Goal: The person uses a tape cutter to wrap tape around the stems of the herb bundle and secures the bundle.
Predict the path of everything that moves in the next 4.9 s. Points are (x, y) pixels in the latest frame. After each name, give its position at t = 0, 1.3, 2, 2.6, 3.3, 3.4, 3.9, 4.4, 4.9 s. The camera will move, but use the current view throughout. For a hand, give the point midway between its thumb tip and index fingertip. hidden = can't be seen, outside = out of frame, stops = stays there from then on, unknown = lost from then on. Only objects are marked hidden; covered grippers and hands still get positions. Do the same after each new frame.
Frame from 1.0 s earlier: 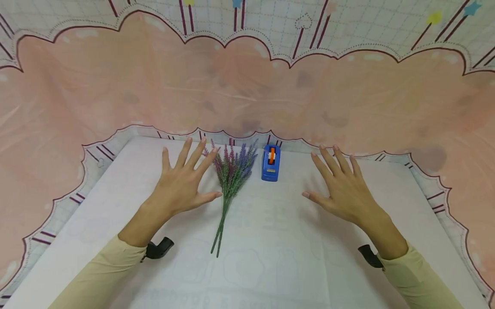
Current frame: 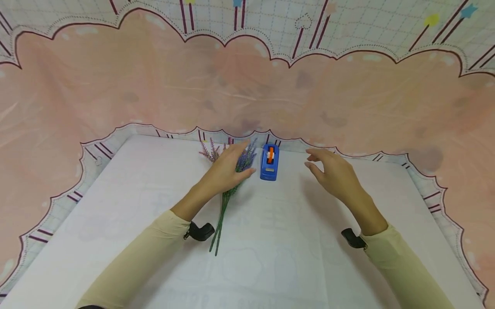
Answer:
left hand: (248, 156) (258, 155) (262, 153) (263, 155) stops
right hand: (301, 158) (288, 152) (271, 151) (262, 153) (264, 152) (265, 152) (267, 152) stops

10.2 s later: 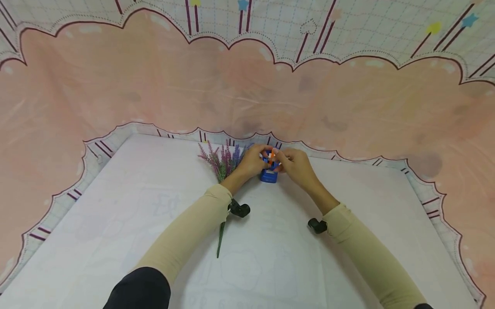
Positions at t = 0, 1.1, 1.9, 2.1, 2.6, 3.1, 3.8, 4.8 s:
right hand: (268, 158) (268, 166) (267, 173) (267, 174) (267, 177) (265, 180) (264, 185) (262, 192)

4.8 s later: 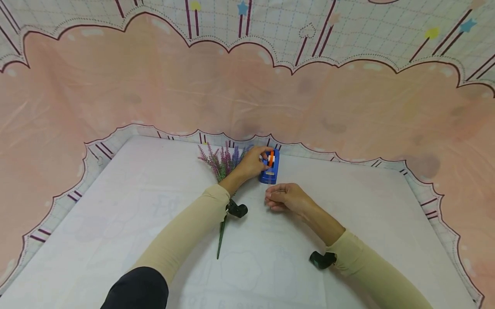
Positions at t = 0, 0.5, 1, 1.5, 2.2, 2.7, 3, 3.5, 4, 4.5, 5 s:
left hand: (266, 158) (266, 158) (266, 158) (265, 158) (265, 156) (258, 159) (246, 167) (225, 183) (221, 199) (229, 211) (228, 207)
right hand: (261, 193) (261, 197) (261, 201) (261, 204) stops

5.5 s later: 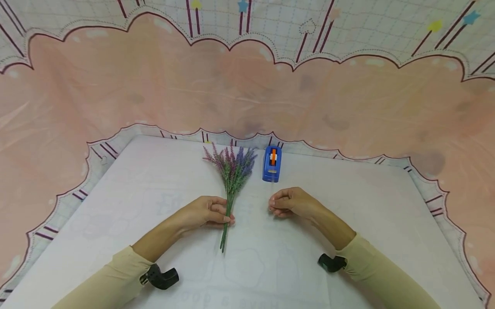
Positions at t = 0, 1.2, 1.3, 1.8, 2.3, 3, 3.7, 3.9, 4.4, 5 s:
bundle of pink and purple lavender: (232, 185) (239, 177) (243, 176) (273, 166) (295, 164) (315, 181) (314, 183) (315, 185) (316, 185) (318, 183)
left hand: (223, 208) (229, 214) (230, 215) (248, 197) (261, 190) (265, 191) (266, 195) (267, 196) (264, 188) (264, 188)
right hand: (265, 203) (268, 203) (268, 203) (267, 204) (267, 204) (265, 207) (264, 207) (265, 205) (269, 193) (267, 191)

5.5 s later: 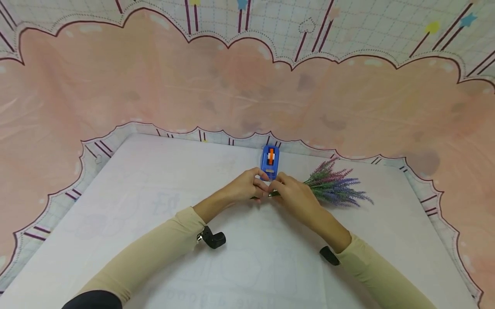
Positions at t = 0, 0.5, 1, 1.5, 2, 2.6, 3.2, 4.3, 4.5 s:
right hand: (267, 194) (273, 195) (271, 193) (269, 194) (271, 192) (271, 190) (270, 187) stops

